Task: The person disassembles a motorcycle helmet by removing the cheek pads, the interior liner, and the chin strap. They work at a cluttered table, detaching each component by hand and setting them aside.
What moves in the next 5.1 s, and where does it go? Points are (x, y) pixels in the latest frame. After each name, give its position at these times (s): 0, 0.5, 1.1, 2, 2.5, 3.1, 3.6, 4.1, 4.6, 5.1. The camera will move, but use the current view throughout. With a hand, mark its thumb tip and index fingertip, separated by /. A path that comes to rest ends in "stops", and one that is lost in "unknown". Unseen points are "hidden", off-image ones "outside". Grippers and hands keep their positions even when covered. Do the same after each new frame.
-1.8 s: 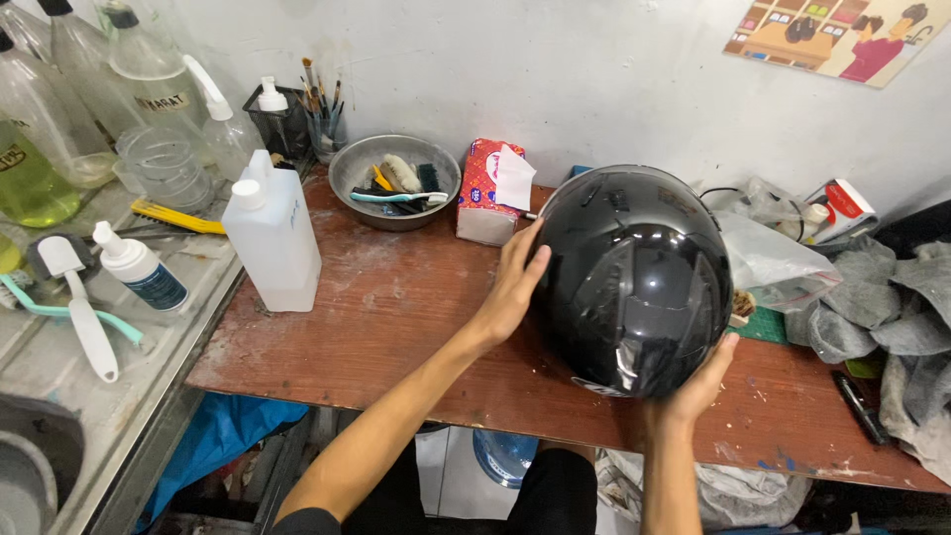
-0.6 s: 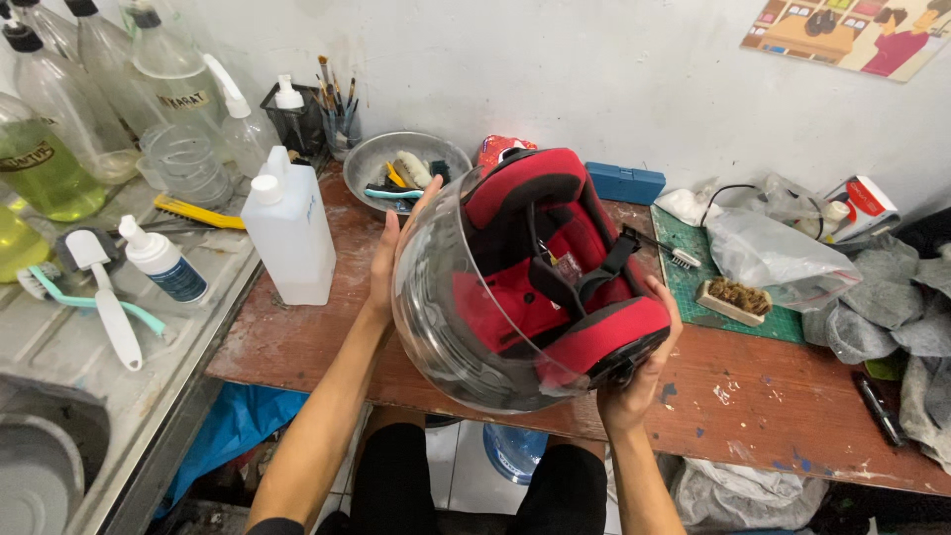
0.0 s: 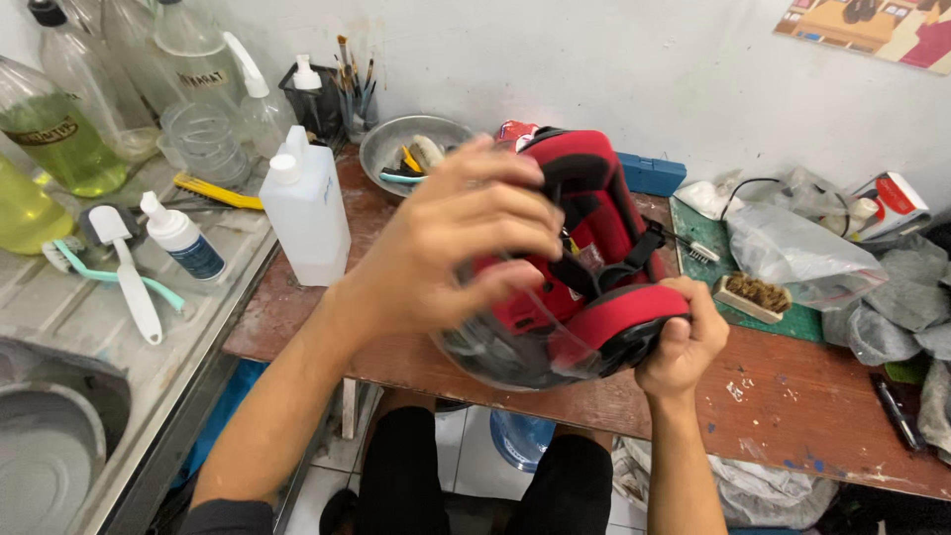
black motorcycle helmet with clear visor: (562, 265) (536, 259) (520, 258) (534, 233) (556, 252) (555, 244) (556, 253) (561, 247) (560, 245) (567, 241)
red and black cheek pad: (568, 158) (528, 164) (505, 161) (556, 139) (556, 161) (555, 161) (573, 163) stops
red and black cheek pad: (617, 318) (600, 296) (586, 285) (599, 255) (598, 209) (592, 194) (604, 247) (592, 207) stops
left hand: (544, 283)/(554, 263) (489, 310)/(474, 284) (456, 312)/(443, 291) (404, 283)/(382, 217) (407, 248)/(399, 209) (404, 239)/(400, 205) (399, 258)/(402, 211) (430, 262)/(393, 217) (540, 347)/(565, 336) (555, 341)/(567, 277)
right hand: (680, 334)/(655, 303) (656, 296)/(642, 289) (640, 272)/(635, 277) (682, 238)/(669, 264) (693, 183)/(700, 235) (682, 170)/(689, 222) (710, 253)/(690, 288) (689, 197)/(689, 245) (689, 201)/(683, 248) (686, 190)/(684, 239)

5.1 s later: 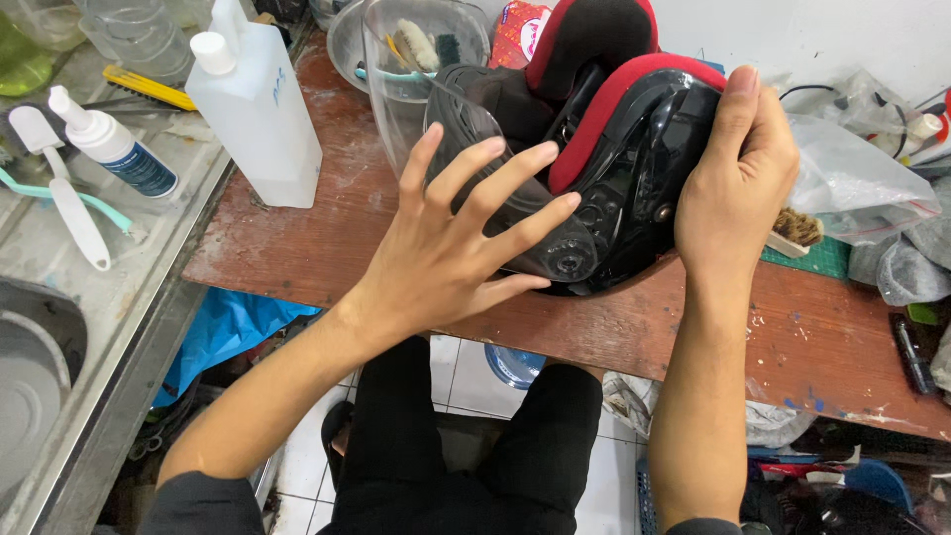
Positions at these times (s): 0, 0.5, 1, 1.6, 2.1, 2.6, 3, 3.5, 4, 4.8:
black motorcycle helmet with clear visor: (576, 156) (579, 150) (576, 144) (577, 146) (575, 143) (576, 146) (558, 165) (490, 201) (504, 217) (527, 212)
red and black cheek pad: (594, 33) (580, 26) (573, 25) (575, 25) (575, 22) (578, 25) (613, 35) (540, 76) (557, 93) (626, 115)
red and black cheek pad: (609, 101) (611, 70) (604, 64) (607, 65) (607, 67) (615, 76) (602, 117) (495, 300) (474, 299) (449, 252)
left hand: (552, 282)/(573, 204) (548, 265)/(572, 175) (550, 254)/(568, 165) (551, 256)/(563, 167) (547, 263)/(567, 171) (538, 275)/(614, 194) (485, 283)/(554, 241) (483, 358)/(511, 277) (455, 328)/(492, 300) (587, 97)/(628, 76)
right hand: (751, 85)/(732, 157) (747, 51)/(735, 131) (740, 43)/(729, 122) (742, 42)/(731, 125) (742, 51)/(731, 131) (744, 69)/(717, 136) (677, 170)/(669, 199) (506, 343)/(539, 298) (621, 139)/(627, 75) (679, 127)/(669, 117)

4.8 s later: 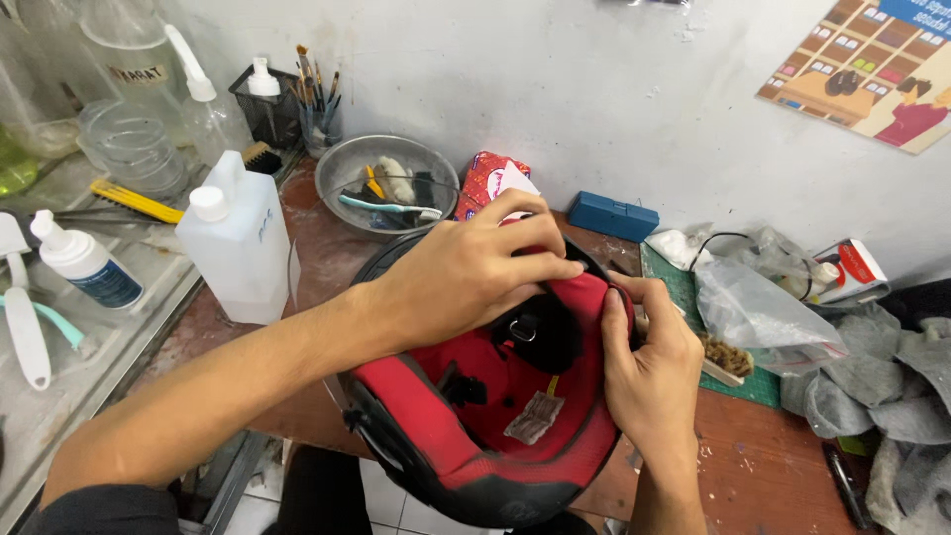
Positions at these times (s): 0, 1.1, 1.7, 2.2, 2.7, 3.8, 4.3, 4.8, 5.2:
black motorcycle helmet with clear visor: (487, 372) (466, 392) (472, 388) (473, 382) (490, 398) (506, 334) (498, 328) stops
red and black cheek pad: (572, 294) (535, 323) (552, 316) (545, 312) (576, 307) (559, 292) (557, 286) stops
red and black cheek pad: (413, 409) (378, 469) (403, 438) (404, 433) (452, 506) (510, 436) (495, 425) stops
left hand: (539, 283)/(572, 273) (546, 295)/(532, 327) (550, 259)/(547, 294) (554, 270)/(545, 298) (520, 289)/(558, 247) (546, 327)/(561, 242) (540, 250)/(552, 241) (559, 234)/(555, 238) (552, 236)/(552, 239)
right hand: (617, 304)/(609, 292) (591, 323)/(580, 301) (602, 294)/(588, 285) (591, 279)/(580, 277) (553, 345)/(608, 282) (606, 287)/(562, 251) (567, 273)/(551, 293) (576, 259)/(550, 262) (562, 259)/(545, 280)

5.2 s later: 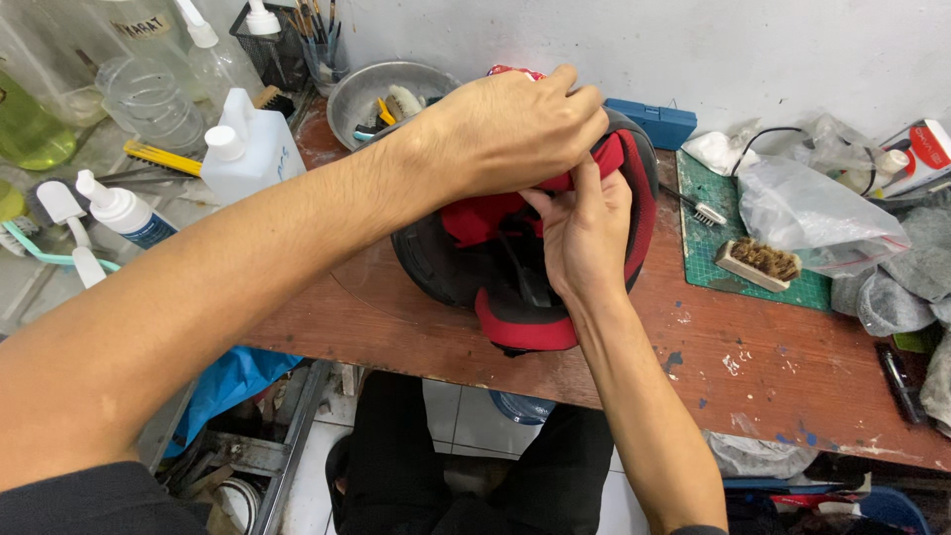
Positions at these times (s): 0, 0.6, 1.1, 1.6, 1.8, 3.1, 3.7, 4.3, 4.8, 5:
black motorcycle helmet with clear visor: (517, 230) (518, 219) (505, 216) (533, 227) (536, 231) (539, 215) (542, 216) (528, 206) (531, 217) (520, 211)
red and black cheek pad: (572, 175) (563, 165) (533, 159) (604, 170) (605, 166) (757, 283) (672, 295) stops
red and black cheek pad: (523, 322) (531, 316) (516, 314) (556, 319) (555, 320) (564, 311) (555, 318) (516, 302) (497, 321) (488, 316)
left hand: (566, 132)/(565, 136) (568, 121)/(565, 121) (493, 133)/(553, 120) (558, 143)/(610, 147) (564, 133)/(599, 134) (508, 121)/(567, 105) (549, 125)/(583, 111) (498, 338)/(474, 326) (500, 343)/(520, 328) (493, 341)/(512, 323)
right hand: (575, 154)/(559, 178) (576, 143)/(555, 143) (562, 140)/(546, 138) (596, 170)/(608, 152) (597, 144)/(609, 123) (805, 283)/(799, 257) (553, 363)/(545, 303) (509, 320)/(516, 294) (508, 379)/(494, 307) (490, 372)/(481, 310)

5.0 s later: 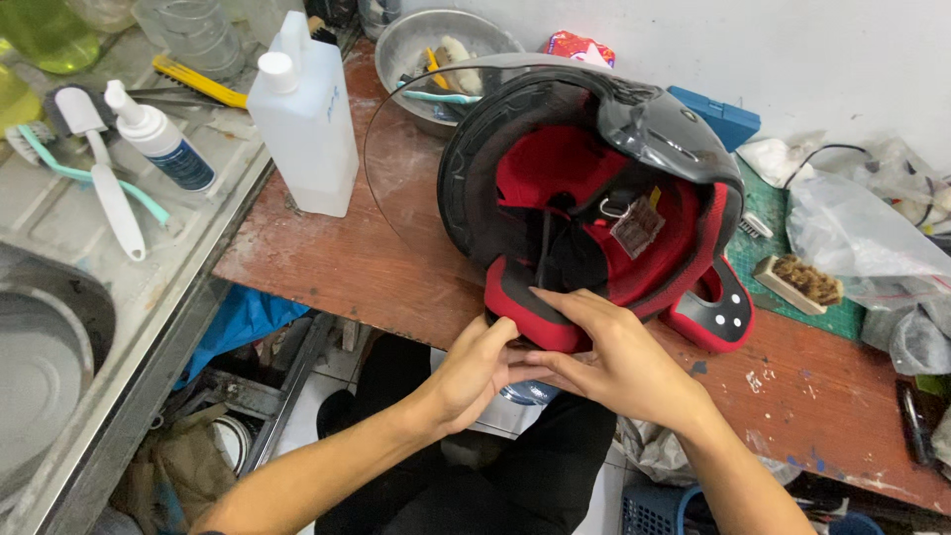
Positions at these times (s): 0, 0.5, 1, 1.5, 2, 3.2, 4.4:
black motorcycle helmet with clear visor: (587, 201) (586, 209) (581, 205) (574, 209) (581, 207) (589, 197) (609, 198)
red and black cheek pad: (532, 306) (528, 309) (523, 306) (501, 302) (553, 283) (725, 301) (725, 301)
left hand: (534, 333)/(552, 316) (534, 343)/(546, 319) (547, 348)/(544, 311) (515, 341)/(526, 321) (522, 337)/(532, 316) (530, 312)/(540, 310) (710, 130)/(721, 96)
right hand: (535, 368)/(532, 301) (539, 354)/(528, 313) (535, 347)/(524, 304) (511, 334)/(503, 316) (523, 331)/(533, 279) (687, 244)/(760, 178) (738, 173)/(763, 156)

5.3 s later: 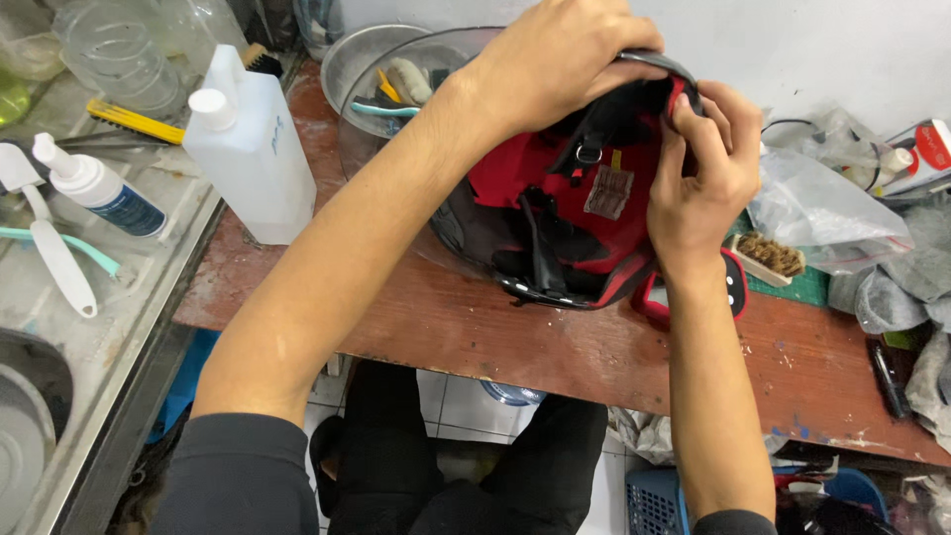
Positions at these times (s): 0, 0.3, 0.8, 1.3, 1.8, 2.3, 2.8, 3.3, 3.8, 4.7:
black motorcycle helmet with clear visor: (557, 186) (566, 189) (569, 209) (571, 238) (589, 267) (572, 271) (607, 286) (610, 273) (629, 278) (633, 294)
left hand: (665, 83)/(648, 66) (668, 75)/(641, 67) (644, 74)/(589, 82) (664, 110)/(619, 93) (661, 125)/(665, 127) (652, 189)/(679, 140) (428, 153)/(462, 114) (567, 78)/(593, 59) (643, 64)/(644, 86) (625, 197)/(597, 165)
right hand: (685, 121)/(673, 116) (691, 117)/(684, 109) (683, 142)/(685, 120) (631, 217)/(647, 218) (455, 292)/(448, 240) (508, 224)/(534, 173) (587, 205)/(620, 143) (631, 191)/(628, 133) (634, 189)/(662, 152) (633, 207)/(649, 196)

